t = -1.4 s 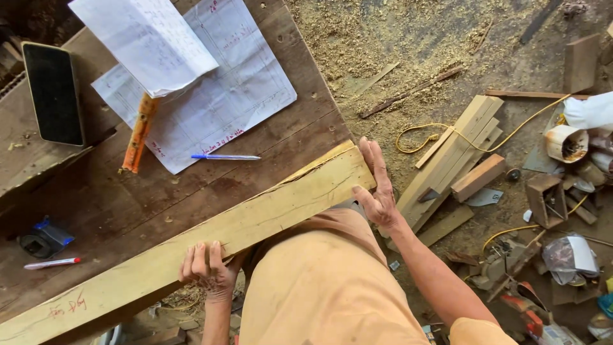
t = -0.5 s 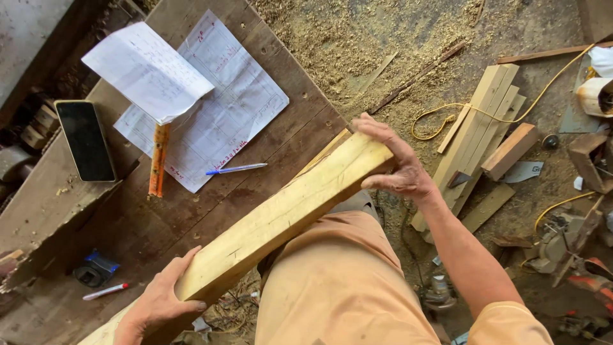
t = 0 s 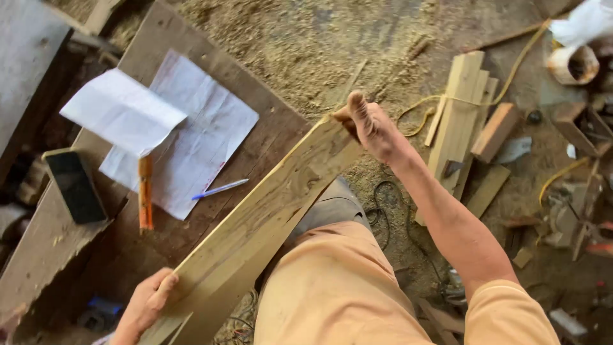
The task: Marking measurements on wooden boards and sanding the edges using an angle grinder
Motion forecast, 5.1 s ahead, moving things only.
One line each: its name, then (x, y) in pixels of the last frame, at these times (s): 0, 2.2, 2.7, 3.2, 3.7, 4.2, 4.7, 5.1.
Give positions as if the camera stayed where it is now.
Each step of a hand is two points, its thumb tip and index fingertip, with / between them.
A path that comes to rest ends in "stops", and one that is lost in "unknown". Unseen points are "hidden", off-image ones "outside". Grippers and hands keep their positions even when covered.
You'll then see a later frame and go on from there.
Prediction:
pale wooden board with red writing: (206, 273) (204, 259) (204, 259) (204, 259) (222, 261) (241, 265) (254, 259) (257, 288)
left hand: (175, 276)/(172, 290) outside outside outside outside outside outside outside

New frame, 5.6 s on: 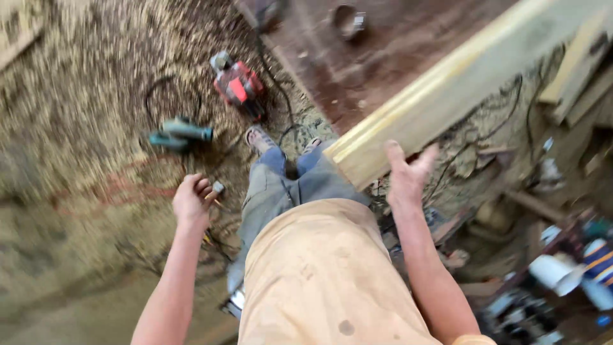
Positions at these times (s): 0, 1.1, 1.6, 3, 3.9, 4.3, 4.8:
pale wooden board with red writing: (508, 58) (407, 105) (466, 60) (432, 110) (441, 128) stops
pale wooden board: (488, 40) (411, 83) (411, 83) hidden hidden hidden hidden
angle grinder with orange sanding disc: outside outside outside (348, 133) (389, 267) (293, 290) (303, 268)
left hand: (199, 176)/(198, 182) outside outside (318, 262)/(358, 174) (329, 276)/(357, 254) (275, 226)/(313, 217) (319, 190)/(358, 207)
right hand: (386, 143)/(430, 137) (377, 155)/(376, 155) (368, 155)/(367, 156) (370, 181)/(366, 182) (396, 286)/(392, 235) (290, 299)/(291, 279) (308, 277)/(309, 262)

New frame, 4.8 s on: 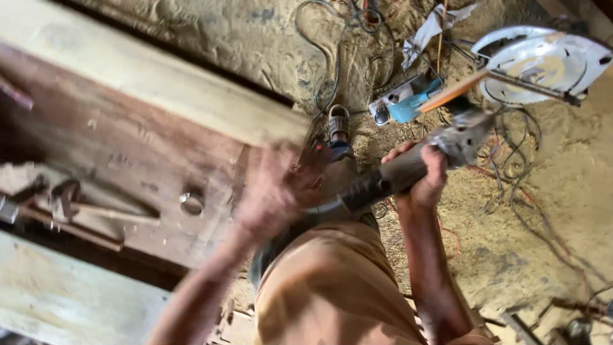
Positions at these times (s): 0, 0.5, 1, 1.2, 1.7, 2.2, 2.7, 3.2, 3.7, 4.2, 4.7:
pale wooden board with red writing: (115, 67) (141, 91) (186, 100) (175, 95) (110, 82) (90, 85) (106, 90) (116, 95) (180, 103) (219, 115) (184, 103)
angle grinder with orange sanding disc: (417, 163) (374, 224) (360, 216) (356, 217) (354, 218) (351, 216) (347, 223) (339, 229) (352, 217) (365, 220) (351, 223)
left hand: (315, 192)/(313, 153) (301, 173)/(323, 131) (325, 150)/(320, 134) (324, 148)/(317, 136) (319, 146)/(311, 138) (321, 149)/(312, 140) (321, 146)/(313, 137) (321, 142)/(312, 134) (322, 146)/(316, 140) (322, 150)/(321, 133) (317, 147)/(312, 138)
right hand: (430, 149)/(416, 143) (377, 211)/(367, 203) (355, 208)/(345, 203) (350, 210)/(342, 205) (351, 214)/(343, 206) (352, 211)/(344, 205) (350, 216)/(342, 209) (343, 223)/(335, 217) (349, 204)/(342, 203) (361, 207)/(353, 205) (346, 217)/(338, 216)

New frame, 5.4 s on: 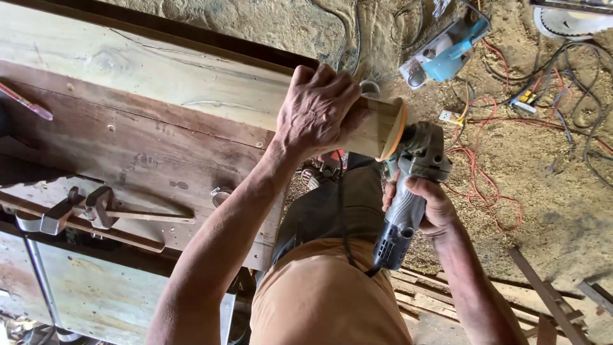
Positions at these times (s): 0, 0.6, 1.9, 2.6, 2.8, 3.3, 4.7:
pale wooden board with red writing: (125, 65) (142, 68) (157, 76) (170, 77) (160, 76) (151, 72) (153, 75)
angle grinder with orange sanding disc: (410, 192) (404, 199) (408, 192) (417, 205) (405, 206) (400, 212) (411, 195)
right hand: (405, 186)/(393, 180) (404, 190)/(390, 187) (406, 186)/(393, 182) (415, 197)/(403, 189) (397, 203)/(386, 197) (394, 208)/(384, 201) (406, 190)/(393, 185)

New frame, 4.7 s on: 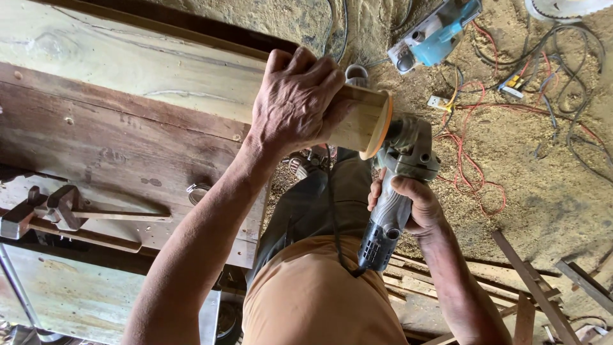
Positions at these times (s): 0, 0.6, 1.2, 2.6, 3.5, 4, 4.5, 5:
pale wooden board with red writing: (115, 59) (118, 59) (116, 63) (18, 30) (18, 30) (18, 30) (18, 30) outside
angle grinder with orange sanding disc: (397, 190) (389, 205) (402, 178) (526, 233) (151, 202) (157, 203) (147, 202) (153, 208)
left hand: (355, 96)/(337, 81) (355, 99)/(336, 85) (357, 97)/(340, 83) (421, 274)/(454, 269) (194, 232)/(154, 227) (195, 215)/(159, 218) (179, 193)/(150, 219) (237, 42)/(160, 73)
right hand: (392, 184)/(380, 178) (384, 203)/(374, 195) (397, 173)/(385, 168) (552, 237)/(523, 206) (357, 94)/(349, 67) outside outside outside

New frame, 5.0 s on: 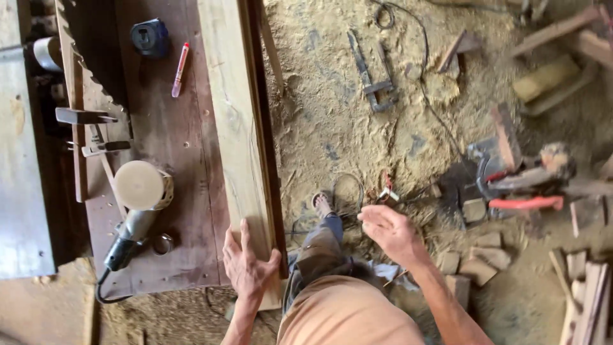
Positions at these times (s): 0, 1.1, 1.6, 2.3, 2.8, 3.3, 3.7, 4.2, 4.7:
pale wooden board with red writing: (230, 91) (233, 67) (254, 94) (292, 71) (247, 99) (208, 160) (236, 140) (245, 138) (242, 147)
pale wooden board: hidden (228, 135) (223, 142) (253, 127) (215, 168) (195, 234) (206, 216) (217, 232) hidden
left hand: (275, 252)/(242, 220) (284, 277)/(256, 283) (295, 280)/(252, 286) (262, 303)/(260, 321) (256, 309)/(264, 313) (259, 313)/(254, 313) (289, 298)/(249, 310) (259, 344)/(259, 325) outside/(227, 335)
right hand: (364, 228)/(362, 212) (270, 99)/(222, 116) (265, 117)/(231, 121) (270, 105)/(233, 113) (267, 100)/(228, 107) (273, 184)/(213, 184) (302, 239)/(257, 254) (288, 247)/(245, 275) (287, 260)/(243, 277)

